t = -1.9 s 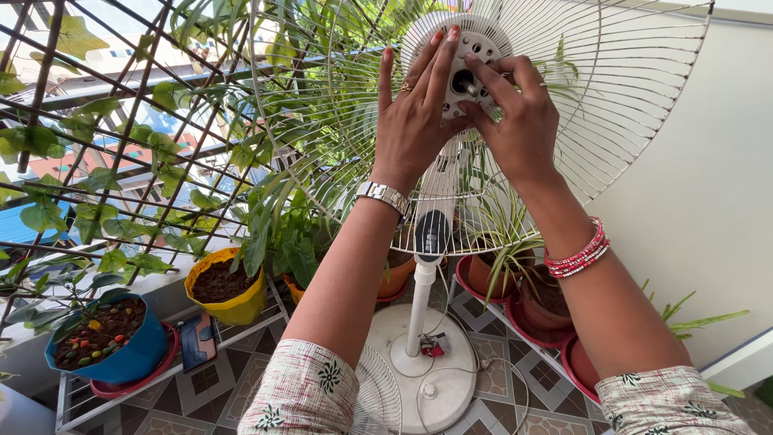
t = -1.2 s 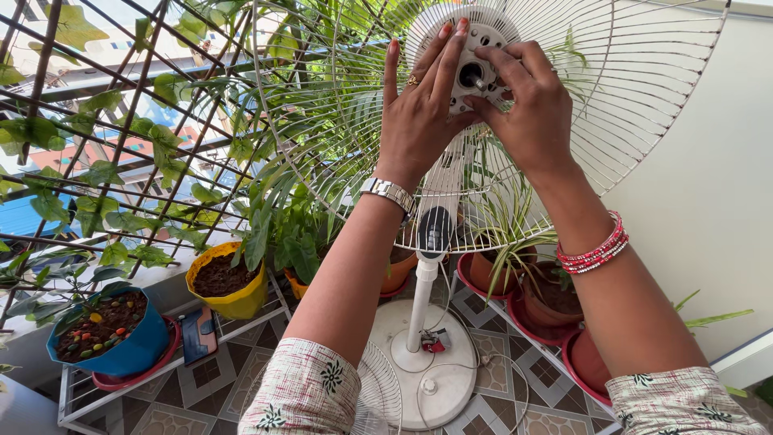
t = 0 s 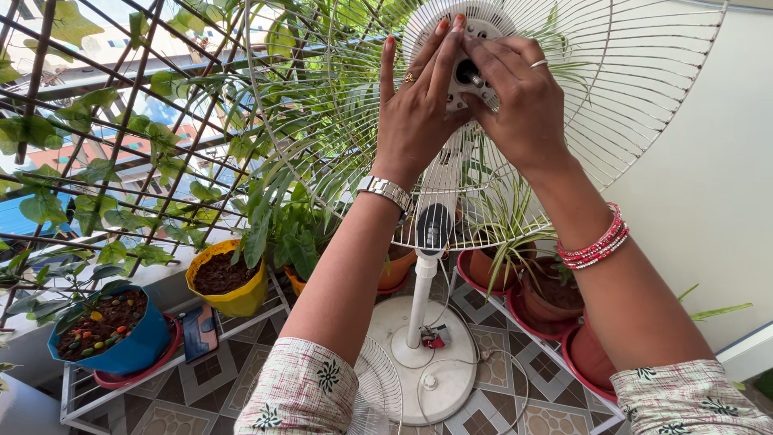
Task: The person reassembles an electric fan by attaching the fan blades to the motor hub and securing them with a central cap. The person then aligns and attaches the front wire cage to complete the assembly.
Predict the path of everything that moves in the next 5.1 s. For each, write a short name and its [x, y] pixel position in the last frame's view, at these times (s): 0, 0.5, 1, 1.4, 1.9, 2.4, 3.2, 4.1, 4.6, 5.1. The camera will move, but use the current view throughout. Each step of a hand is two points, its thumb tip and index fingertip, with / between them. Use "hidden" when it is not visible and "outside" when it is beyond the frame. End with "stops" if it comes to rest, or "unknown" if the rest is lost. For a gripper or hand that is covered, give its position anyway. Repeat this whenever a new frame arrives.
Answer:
right hand: [468, 97]/[470, 43] [473, 97]/[470, 47] [445, 100]/[489, 53] [467, 98]/[488, 52] [451, 101]/[502, 58] [449, 87]/[496, 64] [442, 97]/[498, 63] [462, 101]/[485, 52] [454, 101]/[485, 55] [447, 85]/[495, 52]

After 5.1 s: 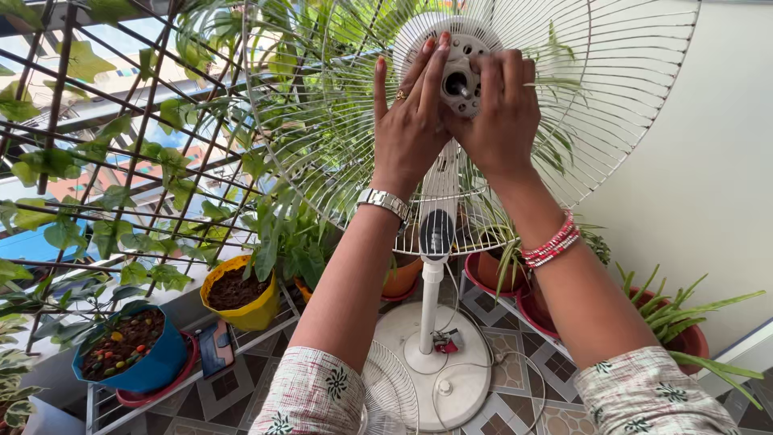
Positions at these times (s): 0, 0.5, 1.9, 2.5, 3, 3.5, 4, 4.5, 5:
left hand: [457, 112]/[445, 44] [462, 121]/[445, 49] [463, 121]/[440, 49] [457, 115]/[442, 48] [457, 117]/[442, 55] [453, 99]/[450, 46] [439, 96]/[446, 47] [430, 92]/[456, 49] [453, 120]/[448, 70]
right hand: [434, 97]/[477, 65] [439, 102]/[470, 58] [441, 103]/[461, 59] [434, 95]/[472, 59] [441, 115]/[462, 60] [462, 110]/[462, 59] [447, 114]/[475, 67] [441, 100]/[488, 72] [455, 118]/[450, 61]

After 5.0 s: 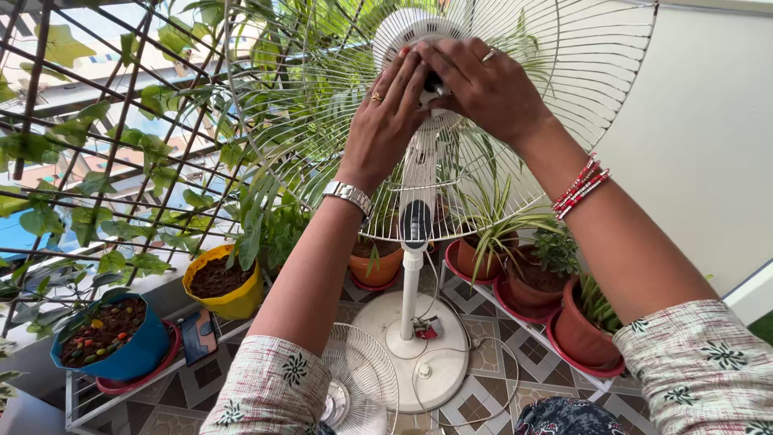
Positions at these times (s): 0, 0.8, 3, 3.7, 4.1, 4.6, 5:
white plastic locking nut: [434, 81] [433, 72] [448, 58] [438, 70] [440, 66] [445, 66] [452, 60]
left hand: [431, 109]/[424, 56] [405, 85]/[417, 46] unknown
right hand: [432, 107]/[425, 47] [433, 98]/[435, 50] [425, 73]/[470, 31] [431, 97]/[456, 49] [426, 93]/[462, 45] [429, 96]/[470, 51] [421, 80]/[472, 67]

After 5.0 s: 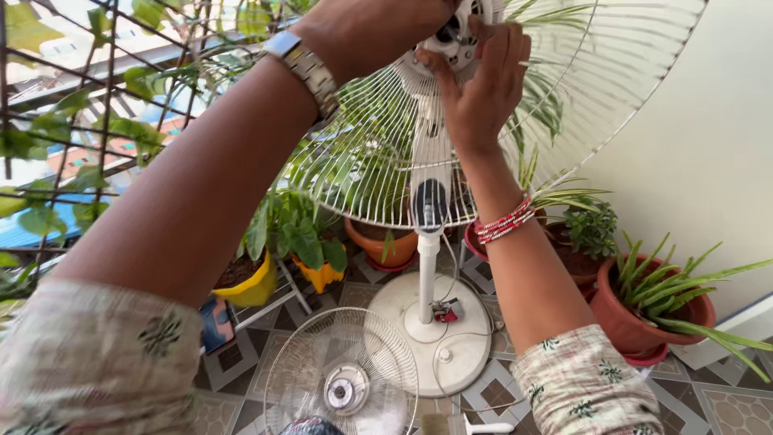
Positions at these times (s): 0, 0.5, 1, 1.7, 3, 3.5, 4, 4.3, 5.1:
white plastic locking nut: [449, 29] [436, 43] [430, 55] [432, 65] stops
transparent three-blade fan propeller: [343, 391] [343, 391] [343, 391] [343, 391] [343, 391] [330, 357] [333, 352] [329, 336] [301, 361]
right hand: [415, 55]/[473, 36] [419, 68]/[454, 6] [411, 76]/[435, 25] [430, 185]/[432, 151] [371, 348]/[367, 345] [383, 376]/[385, 345] [384, 351]/[384, 356] [392, 325]/[391, 330] [409, 298]/[409, 293]

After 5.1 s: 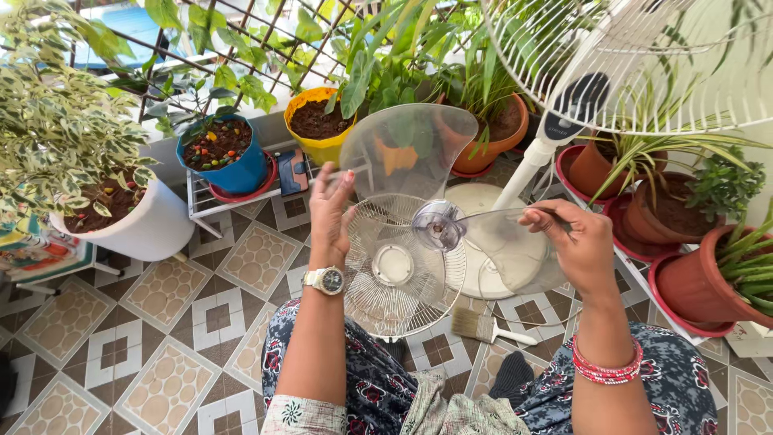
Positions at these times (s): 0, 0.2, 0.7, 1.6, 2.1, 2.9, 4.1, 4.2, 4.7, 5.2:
transparent three-blade fan propeller: [438, 226] [432, 234] [454, 229] [487, 201] [548, 208] [647, 102] outside outside outside outside
left hand: [348, 182]/[331, 170] [374, 195]/[385, 177] [414, 209]/[426, 193] [412, 189]/[427, 175] [505, 221]/[495, 168] [617, 155]/[577, 64] outside outside outside outside
right hand: [531, 215]/[529, 210] [537, 217]/[533, 210] [570, 212]/[580, 201] [648, 255]/[655, 198] [719, 261]/[681, 244] [736, 264]/[752, 225] outside outside outside outside

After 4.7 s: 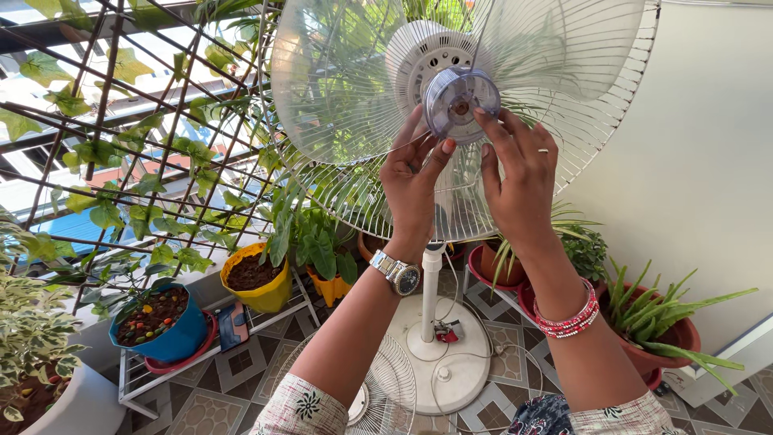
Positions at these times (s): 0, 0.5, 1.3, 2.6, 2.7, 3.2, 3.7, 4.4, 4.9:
left hand: [452, 145]/[422, 107] [448, 144]/[432, 122] [439, 137]/[428, 127] [445, 173]/[441, 151] [441, 167]/[434, 142] [435, 169]/[427, 126] [455, 190]/[458, 155] [445, 142]/[447, 87] [438, 145]/[441, 90]
right hand: [487, 150]/[480, 111] [486, 156]/[491, 114] [471, 172]/[480, 122] [490, 162]/[500, 110] [487, 166]/[494, 116] [468, 184]/[472, 136] [480, 155]/[479, 103] [481, 162]/[481, 112] [488, 146]/[484, 96]

